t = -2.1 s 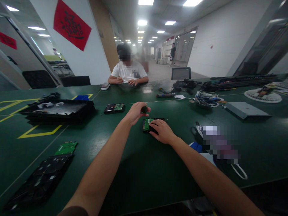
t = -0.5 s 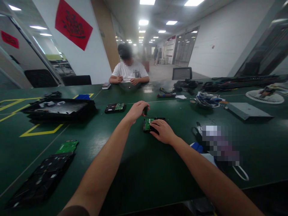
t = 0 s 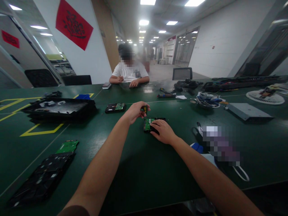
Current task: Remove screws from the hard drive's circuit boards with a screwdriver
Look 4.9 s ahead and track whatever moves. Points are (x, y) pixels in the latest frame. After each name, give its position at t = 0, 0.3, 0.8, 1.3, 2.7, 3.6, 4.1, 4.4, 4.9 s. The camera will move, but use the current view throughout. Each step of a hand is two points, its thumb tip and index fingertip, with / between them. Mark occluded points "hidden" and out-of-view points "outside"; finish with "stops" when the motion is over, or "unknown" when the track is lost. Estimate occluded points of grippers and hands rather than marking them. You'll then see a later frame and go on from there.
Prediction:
right hand: (152, 132)/(150, 124) (152, 132)/(150, 125) (152, 132)/(150, 124) (152, 132)/(150, 125) (152, 132)/(150, 125) (152, 132)/(150, 125) (163, 119)/(162, 116) (173, 120)/(171, 118) (169, 120)/(169, 121)

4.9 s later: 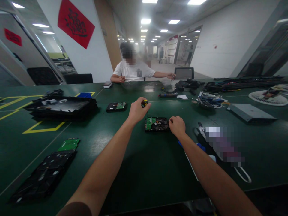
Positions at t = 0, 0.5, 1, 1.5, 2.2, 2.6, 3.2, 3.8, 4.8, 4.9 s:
black hard drive with green circuit board: (157, 124) (157, 124) (157, 124) (157, 124) (157, 124) (155, 124) (156, 126) (153, 133) stops
right hand: (171, 120)/(170, 120) (166, 118)/(166, 119) (150, 127)/(149, 126) (150, 126)/(149, 127) (150, 125)/(149, 125) (152, 131)/(154, 116) (153, 130)/(160, 117) (160, 130)/(162, 120) (154, 125)/(153, 121) (154, 125)/(154, 121)

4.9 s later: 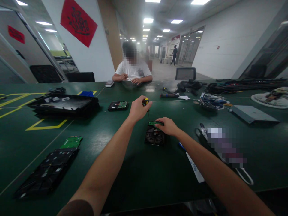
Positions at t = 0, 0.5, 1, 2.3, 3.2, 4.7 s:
black and yellow screwdriver: (146, 104) (148, 105) (149, 106) (150, 106) stops
left hand: (151, 102)/(149, 102) (153, 104)/(151, 103) (154, 105)/(152, 104) (156, 106)/(152, 105) (158, 107)/(153, 105) (154, 106)/(156, 101)

